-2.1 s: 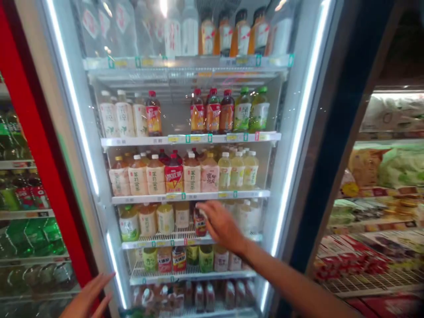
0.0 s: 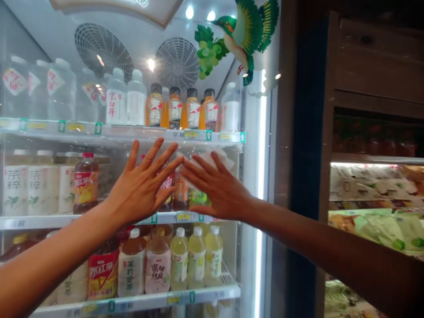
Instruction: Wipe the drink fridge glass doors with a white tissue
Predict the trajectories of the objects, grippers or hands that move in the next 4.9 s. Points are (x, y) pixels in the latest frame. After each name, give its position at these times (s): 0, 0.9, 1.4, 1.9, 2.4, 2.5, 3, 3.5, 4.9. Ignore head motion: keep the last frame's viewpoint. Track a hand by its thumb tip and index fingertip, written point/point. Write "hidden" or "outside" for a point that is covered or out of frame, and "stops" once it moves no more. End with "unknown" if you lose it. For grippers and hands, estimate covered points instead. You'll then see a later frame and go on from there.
white tissue: (213, 166) (79, 112) (22, 124) outside (65, 165) (102, 163) (147, 256) (220, 260) (41, 275)
left hand: (174, 187)/(184, 157) (25, 185)/(3, 152) outside outside (15, 214)/outside (42, 232)/(26, 200) (117, 292)/(116, 261) unknown
right hand: (192, 200)/(183, 157) (58, 168)/(60, 117) outside outside (27, 222)/(21, 171) (63, 213)/(72, 165) (123, 268)/(141, 237) (190, 265)/(213, 243) outside

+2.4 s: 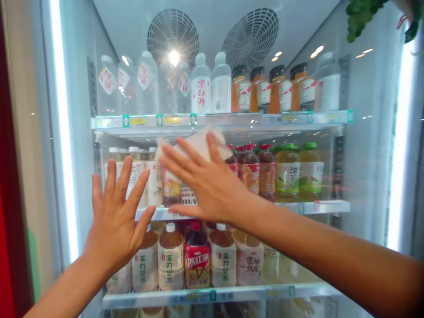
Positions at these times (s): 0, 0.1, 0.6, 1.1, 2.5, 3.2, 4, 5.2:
white tissue: (193, 152) (251, 145) (287, 250) (382, 256) (170, 265) (141, 229) (302, 267) (356, 274)
left hand: (148, 204)/(147, 170) (175, 222)/(178, 189) (261, 286)/(274, 254) unknown
right hand: (167, 212)/(156, 159) (198, 203)/(209, 151) (250, 260)/(277, 228) (323, 260)/(360, 236) (143, 305)/(138, 263) (99, 284)/(106, 241) (267, 294)/(285, 258) (306, 285)/(337, 260)

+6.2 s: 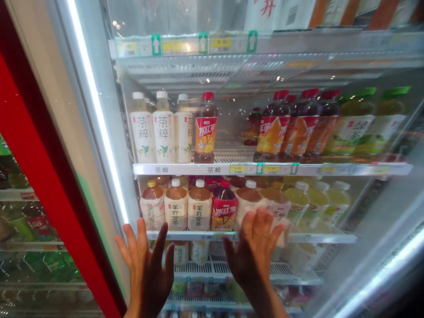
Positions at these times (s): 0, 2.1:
left hand: (166, 244)/(165, 225) (230, 301)/(240, 301)

